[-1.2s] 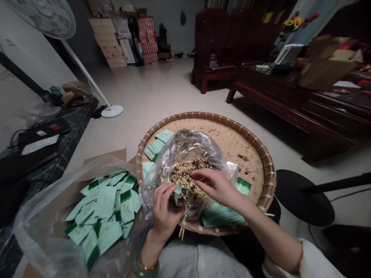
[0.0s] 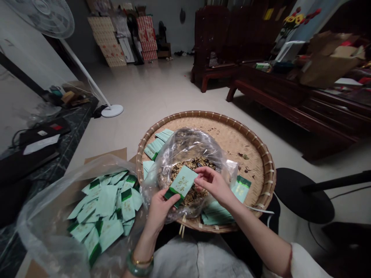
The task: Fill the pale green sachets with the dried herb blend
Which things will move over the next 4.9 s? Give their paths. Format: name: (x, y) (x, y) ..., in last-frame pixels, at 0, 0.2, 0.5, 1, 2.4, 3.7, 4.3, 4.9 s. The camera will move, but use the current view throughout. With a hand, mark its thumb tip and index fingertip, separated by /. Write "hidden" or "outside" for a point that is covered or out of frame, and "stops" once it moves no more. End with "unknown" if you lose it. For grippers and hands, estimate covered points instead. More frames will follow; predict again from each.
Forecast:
pale green sachet: (181, 185) (183, 185) (181, 194) (180, 194) (183, 193) (182, 199) (185, 199) (184, 193)
black handheld heat sealer: (208, 176) (208, 176) (208, 176) (208, 176) (208, 176) (202, 175) (198, 186) (204, 183)
left hand: (182, 195)/(179, 191) (184, 197)/(181, 194) (182, 191)/(183, 189) (185, 196)/(183, 187) (182, 187)/(183, 190) (189, 204)/(186, 196) (192, 201)/(190, 196) (184, 192)/(185, 198)
right hand: (193, 181)/(195, 176) (189, 183)/(196, 182) (185, 189)/(193, 189) (187, 186)/(193, 190) (182, 186)/(194, 192) (206, 182)/(204, 168) (202, 193)/(195, 180) (203, 183)/(196, 178)

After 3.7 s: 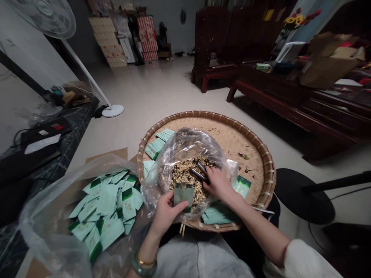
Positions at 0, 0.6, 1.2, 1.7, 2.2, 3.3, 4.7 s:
pale green sachet: (183, 198) (186, 198) (185, 192) (184, 195) (184, 192) (147, 184) (128, 216)
black handheld heat sealer: (203, 175) (199, 185) (205, 182) (200, 180) (201, 179) (203, 175) (201, 171)
left hand: (190, 203)/(187, 195) (193, 200)/(191, 195) (185, 191)/(186, 197) (187, 192)/(187, 197) (187, 192)/(187, 196) (164, 192)/(164, 186) (192, 194)/(192, 197)
right hand: (206, 182)/(205, 167) (203, 192)/(196, 180) (204, 182)/(196, 178) (202, 186)/(196, 177) (203, 184)/(198, 178) (201, 182)/(206, 192) (198, 184)/(192, 172)

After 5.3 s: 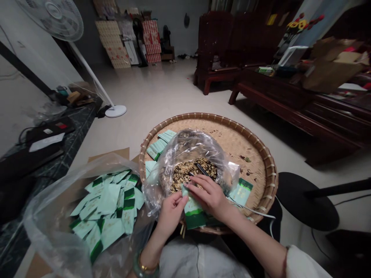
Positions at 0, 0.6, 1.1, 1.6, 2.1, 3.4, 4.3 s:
pale green sachet: (194, 208) (190, 192) (189, 196) (190, 191) (182, 187) (178, 189) (187, 188)
left hand: (190, 197)/(190, 203) (187, 195)/(188, 193) (177, 189)/(182, 186) (184, 198)/(191, 180) (182, 194)/(180, 182) (180, 195)/(174, 182) (187, 195)/(185, 181)
right hand: (193, 192)/(186, 186) (197, 189)/(196, 192) (192, 193)/(194, 204) (192, 188)/(191, 199) (204, 178)/(196, 184) (193, 202)/(184, 190) (199, 180)/(195, 176)

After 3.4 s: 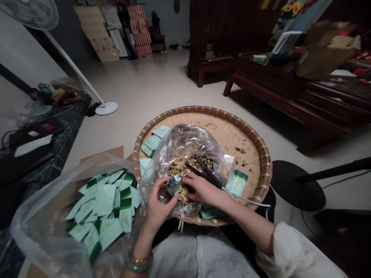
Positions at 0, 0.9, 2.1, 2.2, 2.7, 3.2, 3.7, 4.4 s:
pale green sachet: (173, 186) (183, 184) (172, 182) (172, 181) (179, 182) (178, 185) (183, 184) (185, 190)
left hand: (176, 192)/(169, 179) (183, 191)/(180, 178) (176, 188)/(166, 176) (177, 188)/(167, 176) (181, 189)/(173, 175) (182, 191)/(174, 179) (178, 194)/(177, 186) (182, 186)/(181, 184)
right hand: (190, 197)/(180, 186) (194, 176)/(190, 173) (190, 184)/(181, 180) (190, 184)/(183, 182) (191, 177)/(185, 173) (185, 191)/(180, 183) (195, 181)/(193, 185) (190, 186)/(193, 175)

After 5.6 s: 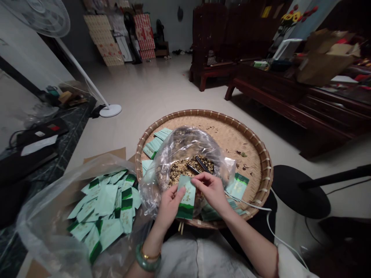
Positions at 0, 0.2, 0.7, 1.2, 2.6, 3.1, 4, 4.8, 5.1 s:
black handheld heat sealer: (202, 168) (202, 168) (202, 168) (202, 168) (202, 168) (202, 168) (200, 170) (201, 178) (202, 181)
pale green sachet: (186, 196) (186, 196) (186, 188) (181, 195) (174, 193) (182, 189) (179, 190) stops
left hand: (189, 190)/(188, 194) (193, 194)/(191, 190) (190, 197)/(189, 189) (183, 198)/(181, 191) (178, 198)/(176, 190) (184, 197)/(183, 190) (188, 188)/(187, 185) (187, 192)/(185, 188) (186, 192)/(184, 188)
right hand: (191, 180)/(193, 182) (187, 184)/(192, 185) (190, 177)/(195, 185) (201, 199)/(192, 198) (196, 181)/(194, 180) (187, 185)/(189, 186) (203, 176)/(202, 161) (206, 176)/(201, 168) (202, 182)/(198, 179)

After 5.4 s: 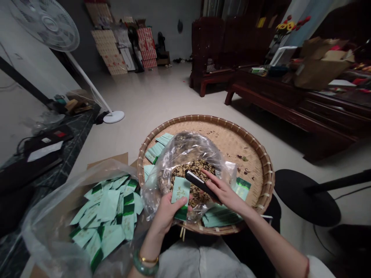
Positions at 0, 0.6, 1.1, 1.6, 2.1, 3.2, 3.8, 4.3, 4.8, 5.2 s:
black handheld heat sealer: (202, 186) (195, 187) (202, 181) (197, 182) (199, 182) (204, 177) stops
pale green sachet: (181, 197) (182, 201) (180, 195) (181, 198) (180, 195) (188, 203) (150, 206) (114, 209) stops
pale green sachet: hidden hidden hidden hidden hidden hidden hidden (215, 204) (203, 206) (209, 208)
left hand: (190, 197)/(187, 194) (192, 202)/(190, 199) (186, 198)/(187, 199) (188, 198)/(187, 199) (186, 197)/(186, 199) (194, 205)/(190, 206) (136, 199)/(142, 176) (180, 195)/(180, 186) (199, 203)/(199, 198) (204, 202)/(203, 196)
right hand: (205, 181)/(200, 171) (195, 189)/(190, 188) (200, 183)/(197, 185) (197, 187)/(197, 190) (198, 185)/(202, 191) (192, 181)/(195, 186) (211, 214)/(209, 214) (211, 199)/(211, 205) (207, 192)/(196, 186) (211, 195)/(202, 188)

